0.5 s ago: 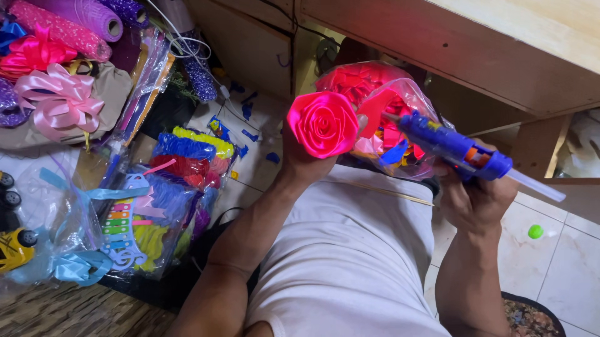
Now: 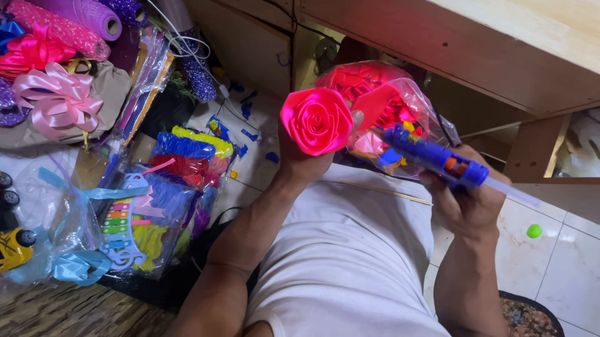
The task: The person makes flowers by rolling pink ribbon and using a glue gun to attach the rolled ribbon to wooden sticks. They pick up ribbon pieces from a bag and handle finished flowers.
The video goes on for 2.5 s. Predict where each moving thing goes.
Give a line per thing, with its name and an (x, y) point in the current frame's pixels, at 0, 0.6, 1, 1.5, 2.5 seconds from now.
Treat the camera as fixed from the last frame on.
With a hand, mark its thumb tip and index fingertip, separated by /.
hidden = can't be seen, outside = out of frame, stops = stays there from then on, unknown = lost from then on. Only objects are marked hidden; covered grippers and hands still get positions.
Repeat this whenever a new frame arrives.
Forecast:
pink ribbon rose on a stick: (316, 121) (360, 172) (365, 169) (413, 151) (462, 145)
blue glue gun: (434, 159) (585, 3) (548, 17) stops
pink ribbon petal piece: (369, 109) (412, 168) (410, 161) (398, 148) (373, 120)
left hand: (379, 156)/(375, 135) (384, 175)/(383, 159) (384, 170)/(383, 154) (380, 155)/(365, 157) (363, 130)/(356, 132)
right hand: (428, 170)/(438, 166) outside/(558, 16) (530, 47)/(542, 49) (439, 135)/(452, 115) (468, 155)/(462, 131)

